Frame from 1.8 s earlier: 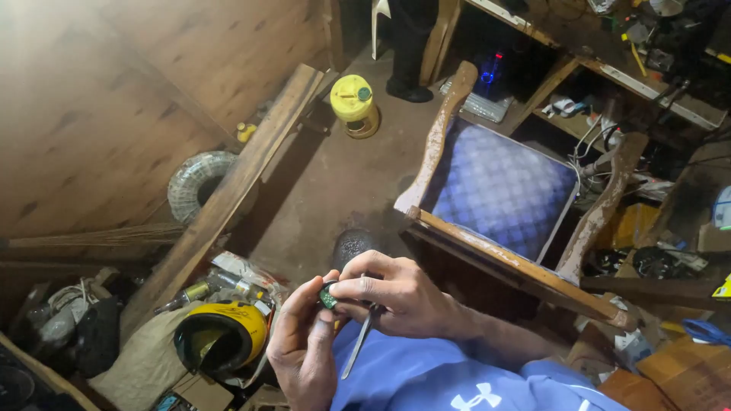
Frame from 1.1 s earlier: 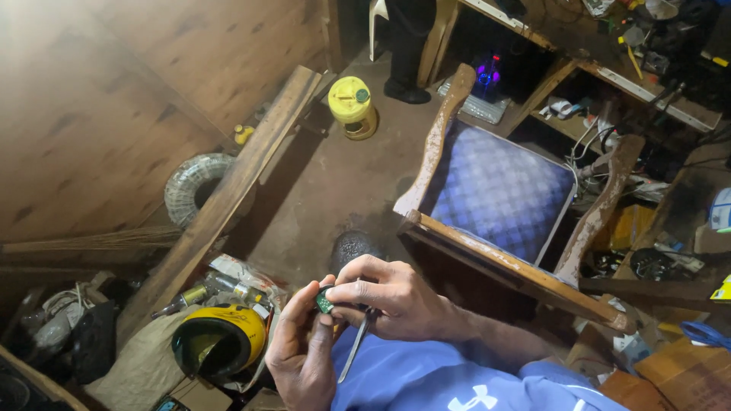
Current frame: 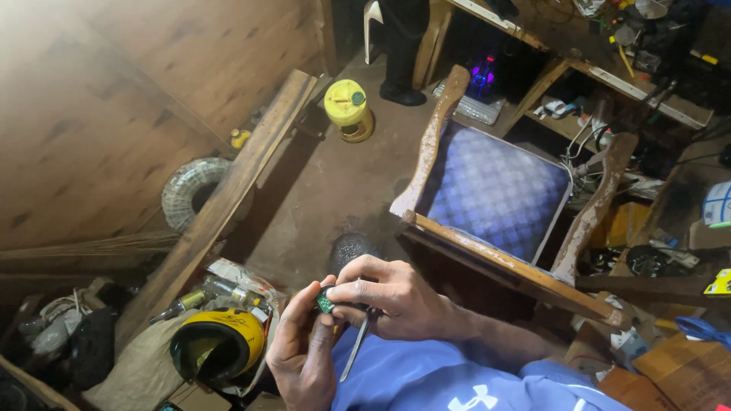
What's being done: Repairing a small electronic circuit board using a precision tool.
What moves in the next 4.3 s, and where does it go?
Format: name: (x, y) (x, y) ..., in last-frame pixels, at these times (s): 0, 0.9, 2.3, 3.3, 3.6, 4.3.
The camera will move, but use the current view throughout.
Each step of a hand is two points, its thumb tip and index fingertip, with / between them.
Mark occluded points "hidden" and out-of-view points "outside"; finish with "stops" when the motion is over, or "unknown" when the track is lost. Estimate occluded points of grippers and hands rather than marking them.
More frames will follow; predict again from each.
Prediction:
small green circuit board with round black housing: (326, 300) (320, 298) (328, 304) (330, 303) (330, 305) (303, 320)
metal tweezers: (356, 347) (349, 344) (360, 350) (363, 344) (372, 342) (345, 371)
left hand: (326, 315)/(316, 285) (321, 314)/(311, 285) (328, 319)/(315, 294) (332, 317)/(322, 291) (331, 322)/(320, 292) (308, 328)/(299, 310)
right hand: (335, 313)/(330, 296) (329, 312)/(324, 295) (338, 317)/(333, 302) (341, 317)/(333, 300) (339, 320)/(330, 303) (316, 339)/(304, 325)

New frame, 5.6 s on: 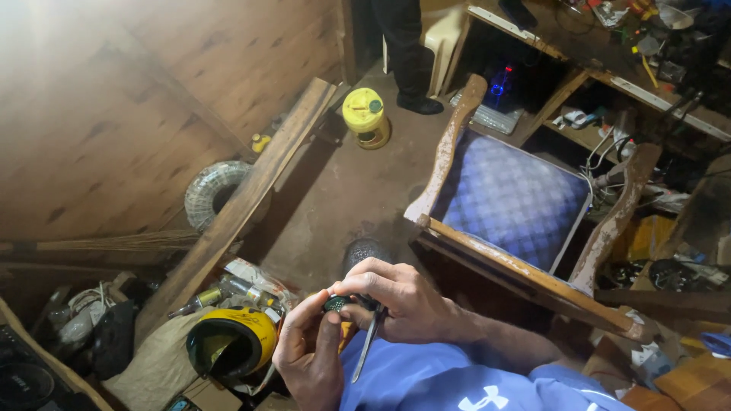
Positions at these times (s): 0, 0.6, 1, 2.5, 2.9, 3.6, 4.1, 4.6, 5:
metal tweezers: (367, 345) (371, 336) (367, 338) (367, 332) (367, 332) (368, 333) (363, 329) (364, 337) (391, 332)

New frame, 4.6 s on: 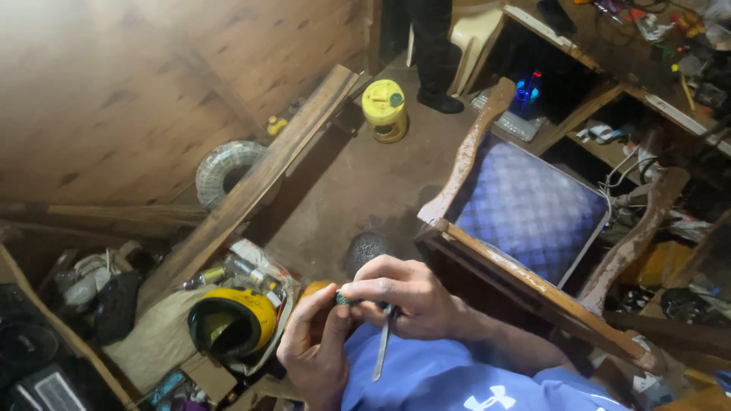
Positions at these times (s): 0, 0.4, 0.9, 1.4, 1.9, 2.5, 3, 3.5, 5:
small green circuit board with round black housing: (343, 298) (364, 296) (371, 317) (359, 338) (327, 364) (311, 372) (304, 384) (346, 378) (320, 407)
metal tweezers: (384, 344) (412, 341) (441, 341) (428, 335) (393, 370) (371, 385) (364, 395) (404, 375) (380, 403)
left hand: (343, 306)/(331, 290) (357, 316)/(351, 282) (379, 336)/(359, 299) (366, 359)/(348, 322) (336, 384)/(317, 340) (310, 392)/(302, 350) (307, 404)/(290, 360) (350, 406)/(334, 367) outside/(303, 394)
right hand: (357, 306)/(344, 291) (376, 311)/(365, 283) (388, 322)/(375, 305) (367, 328)/(363, 324) (336, 358)/(329, 350) (322, 374)/(314, 361) (312, 383)/(305, 371) (348, 368)/(357, 357) (325, 395)/(331, 383)

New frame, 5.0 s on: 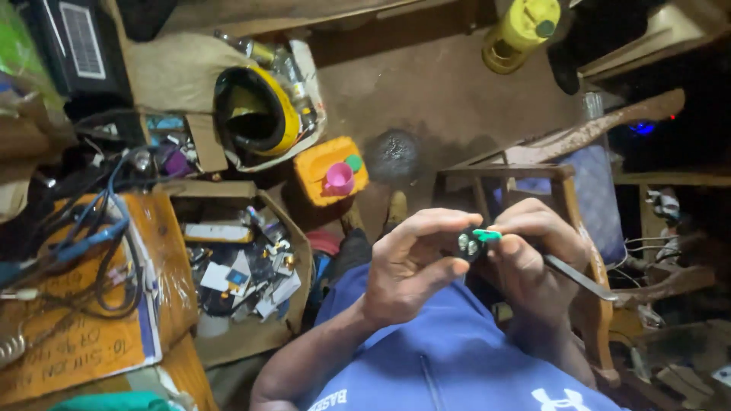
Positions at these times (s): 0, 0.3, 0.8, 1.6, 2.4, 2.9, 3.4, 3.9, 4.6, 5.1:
small green circuit board with round black housing: (475, 242) (474, 243) (461, 233) (468, 221) (451, 198) (449, 197) (446, 202) (460, 206) (464, 208) (453, 212)
metal tweezers: (577, 277) (574, 278) (507, 290) (505, 273) (482, 251) (478, 248) (466, 252) (489, 259) (526, 224) (502, 233)
left hand: (467, 267)/(463, 220) (466, 268)/(457, 227) (461, 259)/(446, 244) (475, 245)/(456, 237) (447, 202)/(438, 189) (450, 202)/(443, 188) (440, 206)/(435, 188) (460, 227)/(447, 188) (450, 220)/(453, 191) (436, 214)/(450, 194)
right hand: (502, 235)/(491, 230) (500, 234)/(493, 232) (470, 246)/(473, 231) (473, 238)/(477, 224) (454, 218)/(463, 204) (458, 211)/(462, 189) (446, 224)/(451, 190) (465, 225)/(470, 194) (491, 198)/(476, 203) (469, 209)/(466, 202)

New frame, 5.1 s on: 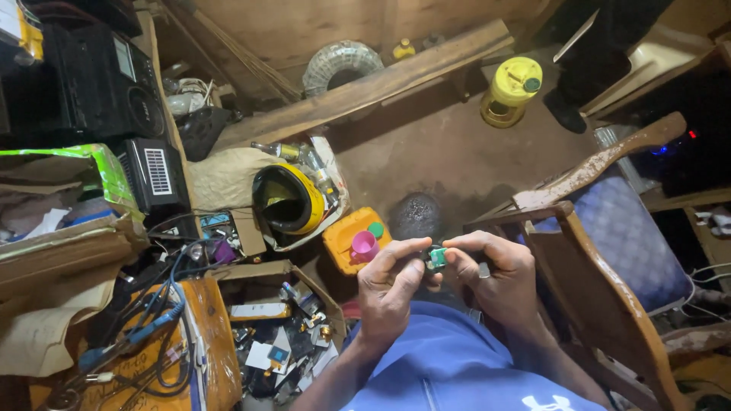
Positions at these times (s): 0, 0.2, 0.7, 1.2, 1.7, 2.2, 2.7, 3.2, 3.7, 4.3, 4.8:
small green circuit board with round black housing: (435, 258) (433, 256) (431, 249) (435, 244) (436, 240) (432, 240) (433, 238) (433, 237) (432, 238) stops
metal tweezers: (483, 271) (478, 274) (473, 270) (494, 258) (490, 263) (468, 283) (493, 262) (494, 240) (500, 236) (479, 273) (462, 287)
left hand: (420, 261)/(429, 242) (417, 259)/(426, 239) (418, 253)/(426, 233) (416, 251)/(424, 232) (422, 251)/(422, 231) (420, 251)/(419, 228) (419, 249)/(419, 227) (418, 248)/(420, 226) (419, 250)/(420, 228) (419, 250)/(417, 227) (418, 250)/(414, 227)
right hand: (449, 253)/(448, 247) (446, 252)/(442, 243) (442, 249)/(440, 234) (452, 239)/(453, 242) (456, 242)/(460, 247) (442, 251)/(450, 244) (450, 241)/(462, 248) (449, 234)/(463, 233) (452, 232)/(443, 217) (454, 237)/(448, 220) (437, 252)/(437, 230)

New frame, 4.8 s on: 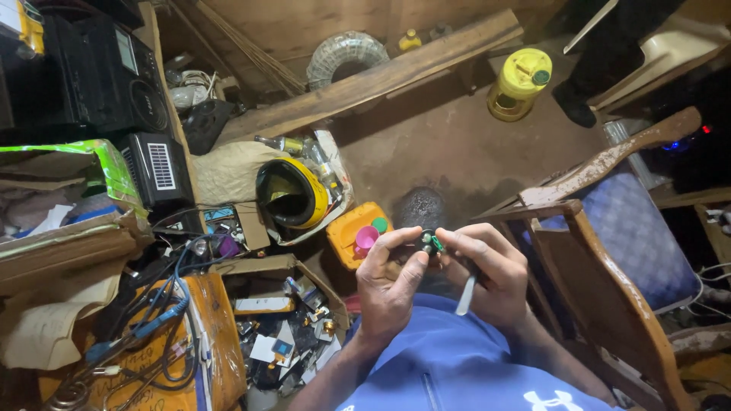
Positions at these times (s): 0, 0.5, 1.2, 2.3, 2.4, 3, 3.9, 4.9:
small green circuit board with round black housing: (432, 243) (431, 244) (427, 243) (429, 239) (429, 240) (428, 241) (435, 241) (451, 252)
metal tweezers: (467, 292) (471, 284) (454, 270) (459, 273) (460, 273) (459, 273) (479, 257) (515, 252)
left hand: (423, 253)/(419, 230) (425, 255)/(421, 231) (418, 251)/(418, 229) (416, 247)/(420, 227) (416, 248)/(420, 228) (419, 250)/(420, 228) (435, 248)/(428, 232) (449, 249)/(447, 236)
right hand: (442, 256)/(441, 233) (437, 261)/(438, 236) (423, 260)/(427, 234) (430, 253)/(438, 237) (431, 253)/(439, 239) (431, 256)/(433, 234) (444, 245)/(438, 235) (470, 245)/(455, 240)

